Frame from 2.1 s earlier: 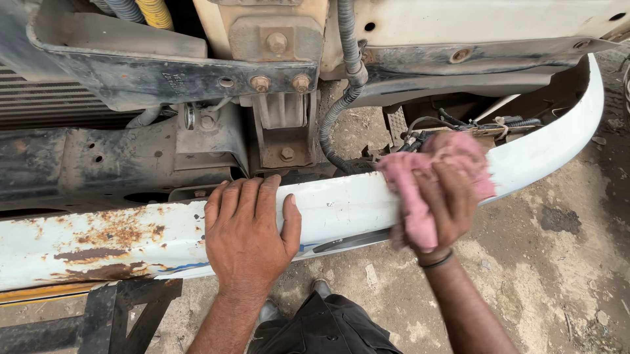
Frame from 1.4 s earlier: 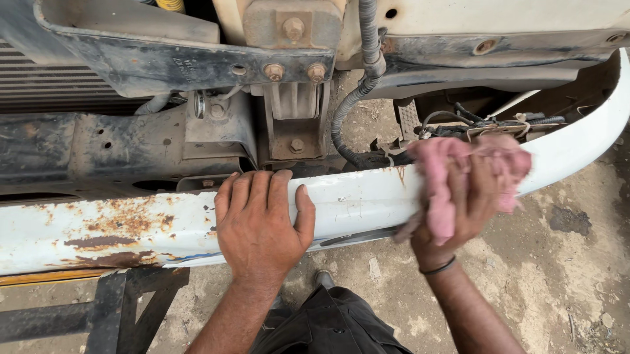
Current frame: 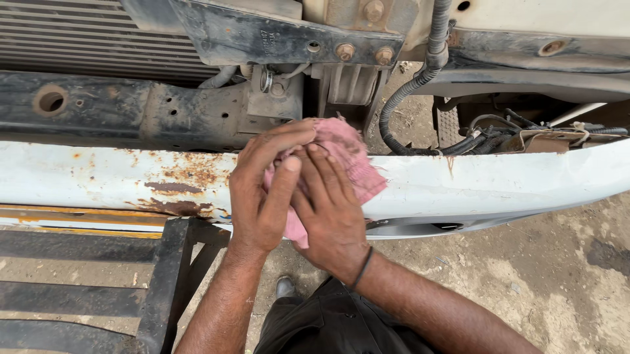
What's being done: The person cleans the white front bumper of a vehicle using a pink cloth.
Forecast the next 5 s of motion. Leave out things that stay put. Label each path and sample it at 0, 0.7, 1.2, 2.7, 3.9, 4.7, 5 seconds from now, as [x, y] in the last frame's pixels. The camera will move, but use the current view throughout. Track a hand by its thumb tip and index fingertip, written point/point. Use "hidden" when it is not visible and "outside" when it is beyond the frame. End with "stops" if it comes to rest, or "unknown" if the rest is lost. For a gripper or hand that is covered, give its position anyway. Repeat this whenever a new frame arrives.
pink cloth: [330, 167] [407, 164] [488, 164] [513, 168] [512, 159] [545, 156] [467, 170]
left hand: [294, 162]/[307, 139] [418, 185]/[406, 159] [507, 199]/[497, 163] [531, 213]/[519, 161] [360, 170]/[336, 141] [334, 167]/[311, 140] [348, 175]/[332, 143]
right hand: [288, 205]/[290, 164] [339, 220]/[354, 177] [410, 216]/[442, 186] [434, 211]/[478, 179] [479, 169]/[493, 137] [508, 163]/[529, 132] [430, 183]/[453, 150]

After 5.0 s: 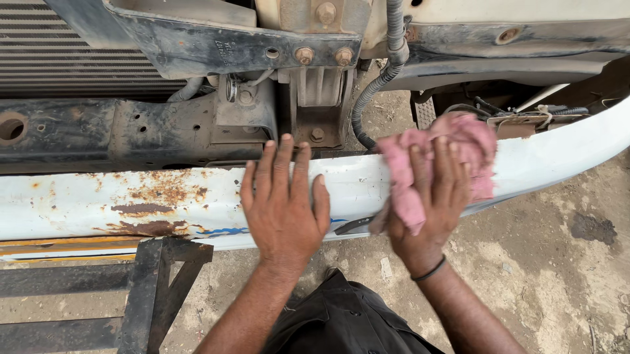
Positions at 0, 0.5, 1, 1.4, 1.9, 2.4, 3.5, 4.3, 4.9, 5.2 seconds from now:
pink cloth: [435, 162] [462, 162] [403, 174] [445, 161] [408, 167] [497, 152] [516, 158] [515, 147] [414, 164] [523, 145]
left hand: [319, 176]/[300, 145] [312, 202]/[294, 165] [328, 199]/[315, 164] [329, 200]/[318, 167] [328, 201]/[323, 169] [327, 202]/[321, 175] [328, 206]/[322, 175] [314, 191]/[304, 159] [367, 202]/[357, 160] [316, 171]/[289, 146]
right hand: [401, 178]/[421, 143] [424, 175]/[443, 146] [360, 190]/[379, 162] [400, 174]/[425, 148] [369, 178]/[389, 155] [458, 150]/[479, 133] [482, 162]/[508, 141] [481, 159]/[496, 137] [373, 187]/[385, 165] [496, 144]/[504, 123]

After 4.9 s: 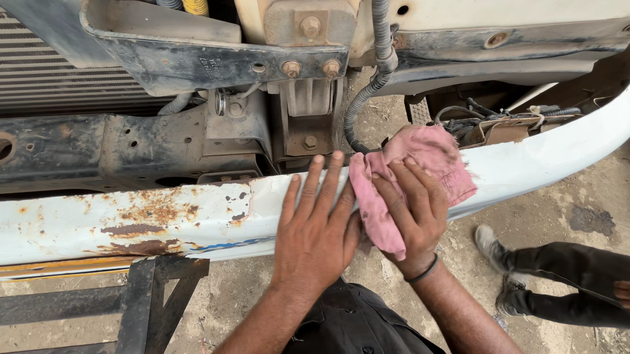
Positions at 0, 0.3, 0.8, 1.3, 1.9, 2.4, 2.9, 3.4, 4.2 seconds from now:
pink cloth: [408, 177] [517, 155] [400, 186] [465, 173] [385, 185] [464, 170] [422, 184] [514, 169] [527, 167]
left hand: [362, 217]/[350, 174] [309, 188]/[281, 162] [304, 183]/[279, 170] [299, 183]/[280, 168] [321, 182]/[301, 169] [327, 208]/[307, 168] [379, 235]/[368, 180] [327, 225]/[297, 188] [326, 231]/[298, 188]
right hand: [368, 202]/[380, 178] [491, 155]/[498, 133] [345, 217]/[376, 171] [419, 178]/[447, 156] [336, 216]/[350, 178] [426, 173]/[443, 145] [379, 215]/[392, 183] [485, 178]/[499, 150] [495, 170]/[510, 150]

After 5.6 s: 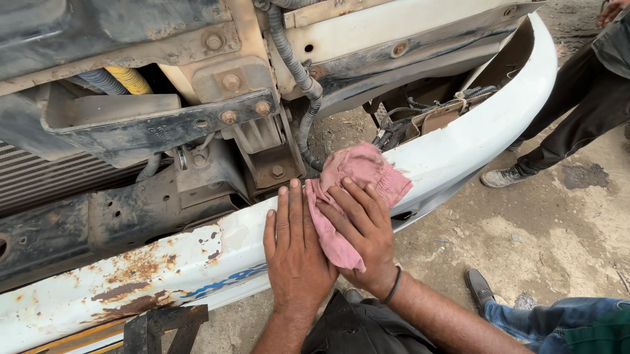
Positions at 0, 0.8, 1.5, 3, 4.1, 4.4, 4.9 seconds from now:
pink cloth: [354, 195] [366, 189] [429, 158] [350, 193] [485, 127] [525, 76] [540, 50]
left hand: [335, 233]/[303, 192] [326, 233]/[288, 199] [314, 238]/[279, 206] [317, 235]/[290, 204] [310, 233]/[281, 206] [310, 234]/[281, 209] [308, 236]/[281, 212]
right hand: [324, 233]/[327, 200] [330, 220]/[340, 191] [403, 176]/[404, 156] [326, 228]/[318, 199] [473, 137]/[477, 114] [518, 85]/[524, 63] [536, 33]/[531, 23]

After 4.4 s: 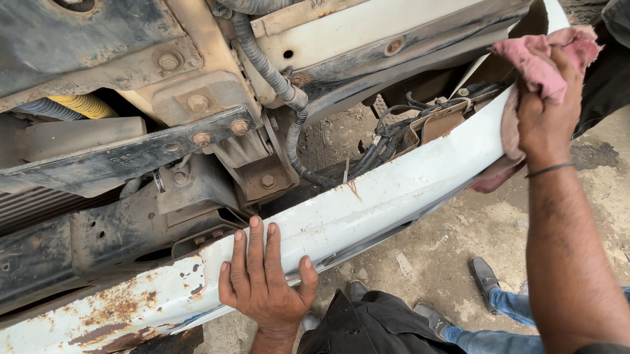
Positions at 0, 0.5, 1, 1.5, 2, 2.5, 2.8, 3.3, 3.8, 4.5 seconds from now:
pink cloth: [539, 67] [555, 33] [542, 57] [525, 85] [320, 216] [454, 149] [320, 214] [387, 188] [307, 226] [419, 158]
left hand: [302, 256]/[271, 228] [301, 258]/[271, 231] [299, 257]/[270, 230] [301, 253]/[271, 225] [296, 266]/[265, 233] [231, 268]/[209, 240] [229, 268]/[206, 242] [230, 270]/[208, 241] stops
right hand: [532, 77]/[539, 53] [552, 13]/[546, 2] unknown

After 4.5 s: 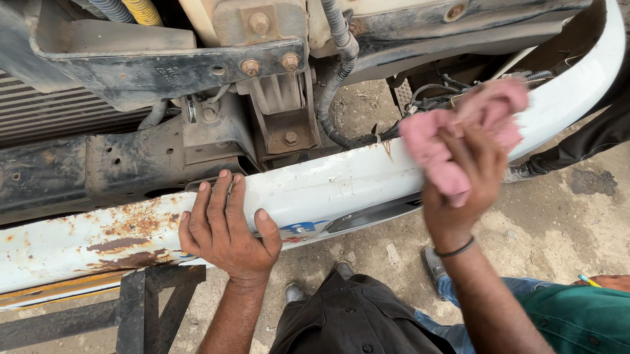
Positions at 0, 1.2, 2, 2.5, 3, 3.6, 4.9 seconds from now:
pink cloth: [461, 133] [228, 185] [547, 97] [469, 131] [583, 59] [593, 70] [425, 150]
left hand: [259, 208]/[239, 180] [219, 217]/[189, 204] [310, 188]/[290, 154] [317, 174]/[292, 162] stops
right hand: [430, 148]/[441, 129] [228, 258]/[199, 215] [534, 96]/[551, 81] [439, 145]/[448, 124] [586, 35]/[580, 21] [567, 23]/[558, 23] [408, 162]/[407, 142]

